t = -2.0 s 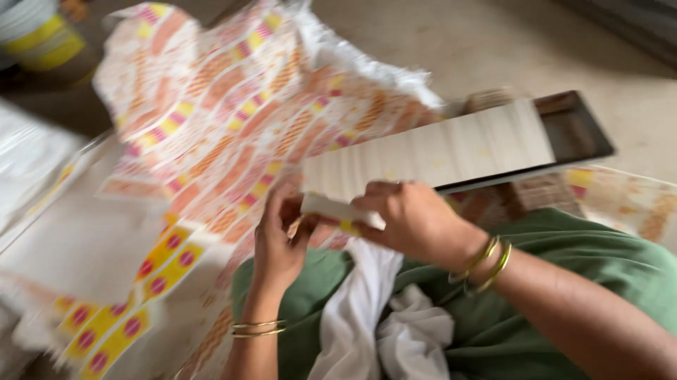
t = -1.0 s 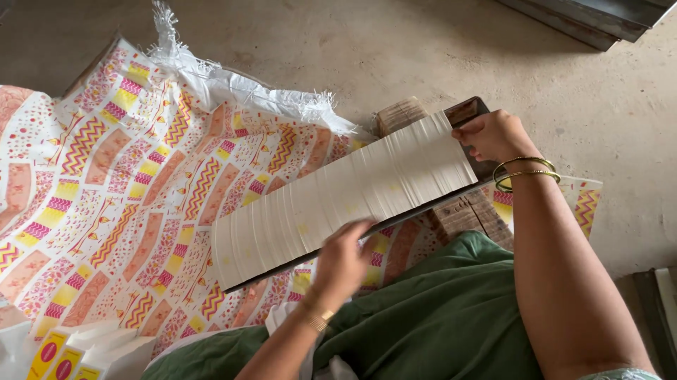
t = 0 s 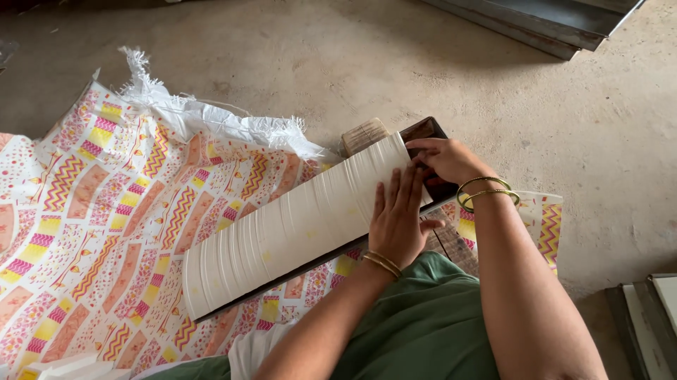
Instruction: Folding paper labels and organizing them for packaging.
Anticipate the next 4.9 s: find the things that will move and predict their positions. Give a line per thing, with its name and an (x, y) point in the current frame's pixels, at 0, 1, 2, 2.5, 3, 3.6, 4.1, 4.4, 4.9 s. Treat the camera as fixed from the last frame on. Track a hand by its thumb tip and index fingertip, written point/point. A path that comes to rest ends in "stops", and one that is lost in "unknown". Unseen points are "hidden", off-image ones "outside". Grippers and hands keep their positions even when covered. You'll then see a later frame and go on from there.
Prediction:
left hand: (445, 214)/(415, 163) (424, 208)/(412, 159) (427, 185)/(405, 143) outside outside outside outside outside outside
right hand: (420, 155)/(408, 146) (419, 158)/(410, 138) (425, 180)/(411, 144) unknown

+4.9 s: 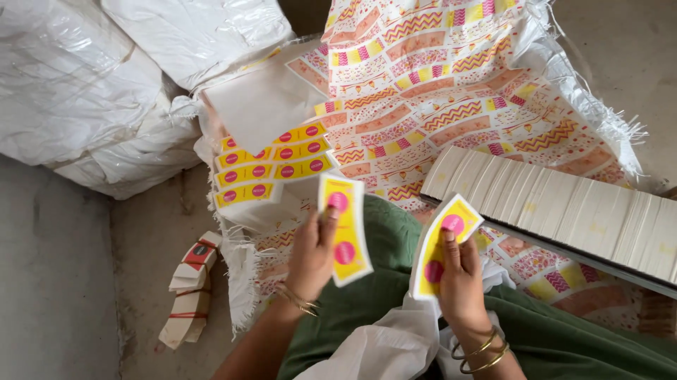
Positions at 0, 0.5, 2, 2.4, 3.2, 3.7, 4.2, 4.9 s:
stack of yellow and pink paper labels: (442, 247) (425, 242) (336, 225) (371, 229) (356, 225) (564, 193) outside outside
left hand: (339, 214)/(347, 222) (417, 242)/(404, 221) (295, 212)/(309, 194) (360, 196)/(360, 189) (331, 225)/(335, 212) (479, 195)/(498, 162) (557, 229)/(580, 205) outside
right hand: (450, 240)/(436, 237) (430, 252)/(413, 240) (362, 241)/(366, 228) (435, 208)/(404, 192) (376, 239)/(379, 219) (565, 212)/(570, 194) outside outside

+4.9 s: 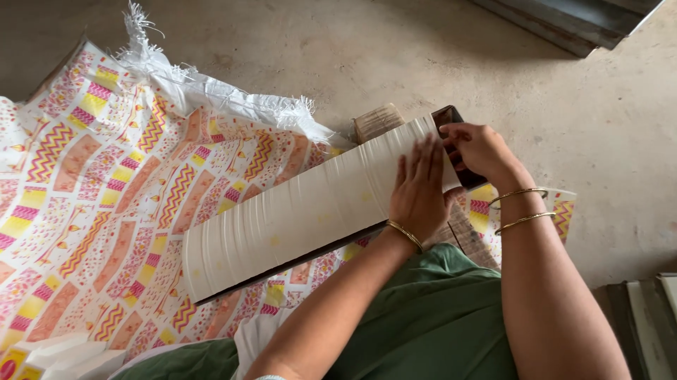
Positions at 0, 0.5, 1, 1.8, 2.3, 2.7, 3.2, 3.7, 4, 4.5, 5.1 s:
stack of yellow and pink paper labels: hidden hidden hidden hidden hidden (96, 368) (96, 368) (96, 368) (96, 368) (82, 371) (93, 346)
left hand: (464, 190)/(437, 142) (448, 156)/(422, 111) (454, 198)/(453, 143) (431, 152)/(432, 113) (252, 275)/(257, 256) outside outside outside outside outside outside
right hand: (455, 136)/(444, 130) (448, 151)/(435, 120) stops

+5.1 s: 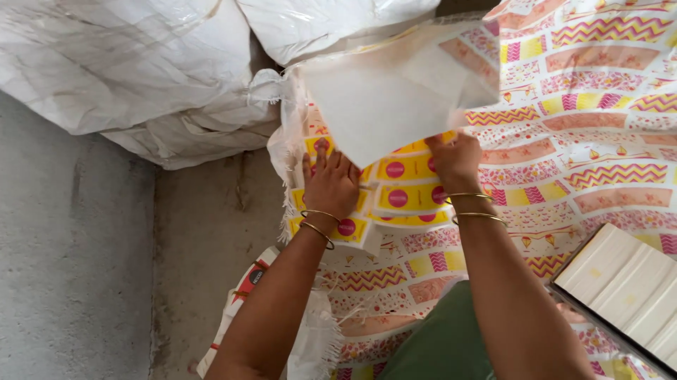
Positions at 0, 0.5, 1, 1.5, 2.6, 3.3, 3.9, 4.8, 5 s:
stack of yellow and pink paper labels: (415, 171) (486, 144) (521, 373) (462, 360) outside outside (471, 378) (469, 364) (466, 364)
left hand: (355, 167)/(349, 158) (353, 167)/(347, 153) (414, 261)/(420, 259) outside/(469, 378) outside outside outside outside/(436, 349) outside/(439, 335)
right hand: (429, 133)/(435, 150) (485, 126)/(488, 131) (522, 320)/(521, 305) outside outside outside outside outside outside

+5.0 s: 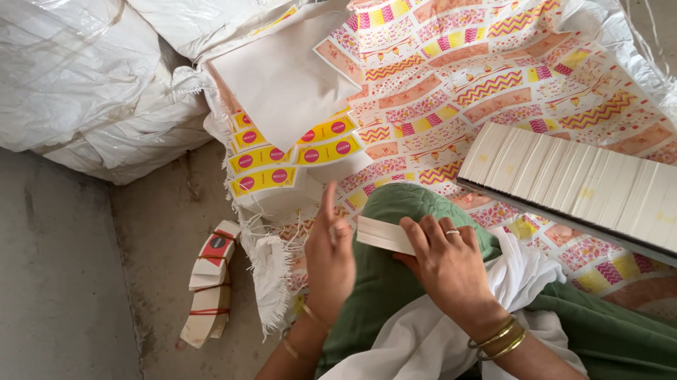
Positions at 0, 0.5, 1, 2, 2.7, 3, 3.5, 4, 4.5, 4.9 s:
stack of yellow and pink paper labels: (397, 237) (422, 242) (417, 242) (399, 228) (398, 227) (399, 229) (400, 229) (402, 229) stops
left hand: (341, 219)/(344, 186) (411, 205)/(396, 185) (404, 208)/(400, 186) (339, 222)/(347, 195) (343, 242)/(352, 207) (347, 239)/(353, 206) (354, 231)/(361, 199) (387, 240)/(387, 203) (401, 211)/(392, 170) (403, 198)/(403, 192)
right hand: (398, 256)/(408, 221) (506, 222)/(465, 186) (401, 267)/(429, 202) (394, 245)/(410, 214) (397, 247)/(404, 210) (399, 245)/(405, 209) (392, 243)/(407, 210) (397, 248)/(411, 211) (412, 257)/(410, 218) (394, 245)/(411, 211)

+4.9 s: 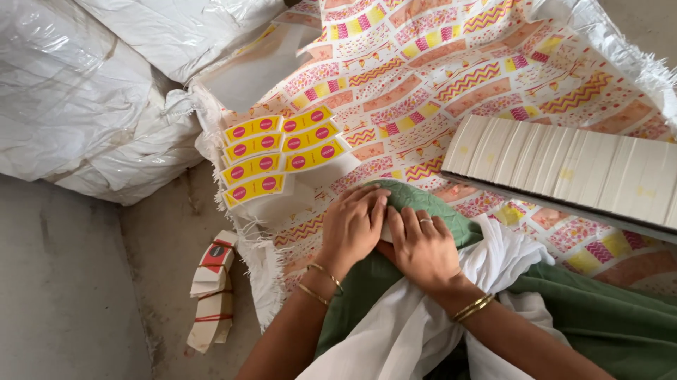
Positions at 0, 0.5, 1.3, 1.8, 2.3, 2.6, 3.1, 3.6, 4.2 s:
stack of yellow and pink paper labels: (387, 228) (375, 226) outside outside outside outside outside outside hidden
left hand: (382, 197)/(384, 192) (363, 238)/(367, 203) (597, 175)/(622, 130) (542, 199)/(554, 180) (622, 238)/(646, 216) outside outside outside outside
right hand: (378, 244)/(391, 210) (375, 239)/(400, 217) outside outside outside outside outside outside outside

